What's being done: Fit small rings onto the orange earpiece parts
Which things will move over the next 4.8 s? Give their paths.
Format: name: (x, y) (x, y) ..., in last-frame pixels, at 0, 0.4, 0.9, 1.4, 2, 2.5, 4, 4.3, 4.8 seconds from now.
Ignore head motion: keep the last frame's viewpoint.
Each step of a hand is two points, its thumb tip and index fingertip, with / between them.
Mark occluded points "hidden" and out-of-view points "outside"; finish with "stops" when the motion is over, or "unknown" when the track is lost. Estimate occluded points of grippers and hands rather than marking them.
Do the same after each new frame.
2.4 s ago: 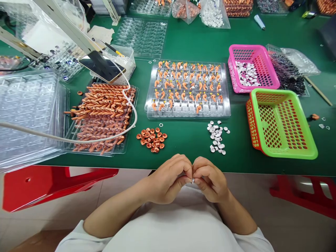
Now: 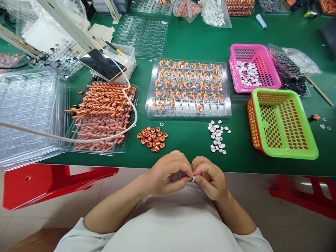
small white ring: (194, 178) (194, 179) (193, 179) (193, 180) (193, 172) (195, 171) (194, 174) stops
right hand: (196, 179)/(194, 178) (196, 179)/(194, 178) (195, 180)/(194, 180) (196, 180)/(195, 180) (196, 173)/(195, 173) (198, 172)/(196, 173) (197, 175)/(196, 174) (196, 177)/(196, 176) (197, 177)/(195, 177)

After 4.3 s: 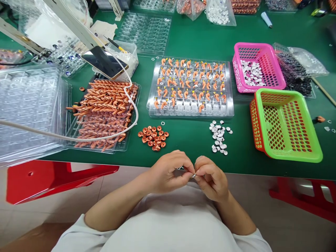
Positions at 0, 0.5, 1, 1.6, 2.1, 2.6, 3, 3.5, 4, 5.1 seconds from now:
small white ring: (195, 176) (194, 176) (195, 175) (197, 166) (209, 169) (212, 166) (206, 169) (202, 170) (199, 168) (200, 166)
small white ring: hidden hidden hidden (188, 163) (181, 142) stops
small round silver cap: hidden hidden hidden hidden hidden hidden (206, 170) (202, 171) (199, 169) (200, 167)
orange earpiece part: hidden hidden hidden hidden (204, 176) (207, 173) (206, 171) (205, 168) (204, 166) hidden
left hand: (190, 172)/(194, 176) (190, 171)/(194, 177) (190, 171)/(193, 177) (182, 161)/(185, 165) (187, 157)/(181, 159) (201, 172)/(205, 165) (207, 176)/(205, 171) (206, 177)/(201, 172) (203, 173)/(197, 170) (201, 177)/(204, 164)
right hand: (197, 177)/(197, 176) (198, 178)/(196, 177) (197, 177)/(197, 178) (201, 169)/(202, 169) (211, 167)/(212, 169) (215, 166)/(215, 166) (209, 173)/(210, 173) (206, 175)/(206, 179) (202, 170)/(207, 166) (203, 170)/(202, 170)

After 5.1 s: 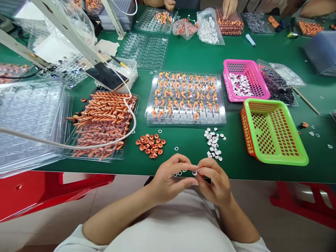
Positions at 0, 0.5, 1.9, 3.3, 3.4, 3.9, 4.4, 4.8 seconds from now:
small white ring: (195, 172) hidden (193, 172) (195, 170) (195, 171) (196, 175) (198, 172) (208, 171)
small round silver cap: (195, 173) hidden (193, 172) (195, 171) (195, 171) (196, 176) (198, 172) (208, 171)
left hand: (196, 183)/(198, 170) (194, 179)/(201, 172) (191, 174)/(200, 171) (192, 173)/(200, 168) (193, 174)/(200, 168) (199, 178)/(200, 175) (199, 176)/(200, 173) (209, 177)/(210, 170)
right hand: (198, 175)/(197, 176) (198, 175)/(197, 176) (197, 174)/(198, 172) (197, 174)/(198, 174) (198, 175)/(199, 174) (199, 179)/(199, 181) (202, 176)/(203, 176) (212, 176)/(214, 177)

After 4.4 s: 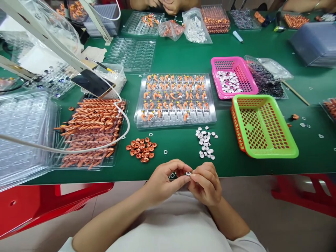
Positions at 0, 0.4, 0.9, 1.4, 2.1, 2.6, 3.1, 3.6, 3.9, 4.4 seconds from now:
small white ring: (188, 174) (199, 172) (225, 168) (217, 168) (184, 171) hidden hidden hidden hidden hidden
small round silver cap: (188, 174) (199, 172) (225, 169) (217, 168) (184, 171) (179, 165) (178, 165) (179, 166) (178, 166) (178, 168)
left hand: (190, 177)/(192, 174) (200, 177)/(202, 170) (204, 156)/(204, 156) (201, 157)/(203, 159) (181, 165)/(187, 160) (178, 167)/(183, 163) (178, 168)/(184, 163) (178, 168)/(181, 165) (177, 168)/(181, 165) (177, 170)/(182, 168)
right hand: (193, 177)/(192, 177) (203, 176)/(204, 177) (226, 167)/(229, 172) (219, 168)/(221, 171) (189, 173)/(187, 173) (185, 165)/(184, 167) (183, 165)/(183, 168) (183, 165)/(182, 168) (182, 164)/(182, 168) (182, 166)/(183, 170)

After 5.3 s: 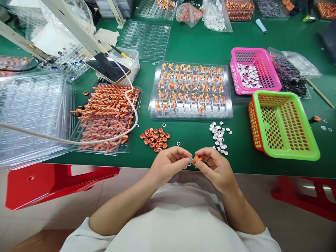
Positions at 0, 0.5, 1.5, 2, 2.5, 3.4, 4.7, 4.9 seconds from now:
left hand: (193, 160)/(191, 159) (194, 161)/(191, 160) (194, 158)/(196, 154) (196, 164)/(198, 157) (196, 163)/(195, 160) (195, 167)/(195, 164) stops
right hand: (197, 163)/(196, 155) (196, 164)/(196, 159) (199, 161)/(197, 159) (201, 159)/(196, 158) (200, 162)/(198, 158) (198, 165)/(197, 166) (201, 158)/(199, 158) (200, 159)/(199, 158)

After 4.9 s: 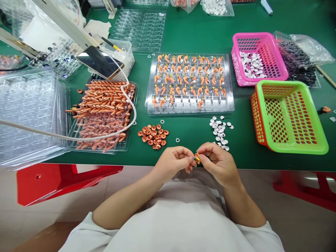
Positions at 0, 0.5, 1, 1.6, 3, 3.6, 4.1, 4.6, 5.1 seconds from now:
small round silver cap: (193, 158) (193, 160) (193, 155) (193, 158) (193, 159) (192, 164) (192, 169) (193, 164) (192, 156)
orange earpiece part: (197, 159) (197, 161) (201, 158) (200, 162) (196, 165) (195, 170) (194, 175) (196, 169) (197, 160)
left hand: (197, 160)/(194, 160) (197, 162)/(195, 161) (199, 162)/(196, 154) (195, 162)/(195, 159) (195, 160)/(194, 157) (194, 165)/(193, 161) (195, 170)/(193, 167) (195, 164)/(194, 161) (194, 160)/(193, 156)
right hand: (200, 156)/(199, 155) (200, 157)/(199, 157) (202, 153)/(201, 154) (202, 159)/(199, 158) (199, 160)/(195, 161) (196, 163)/(195, 164) (195, 169)/(192, 171) (196, 163)/(193, 165) (195, 165)/(194, 152)

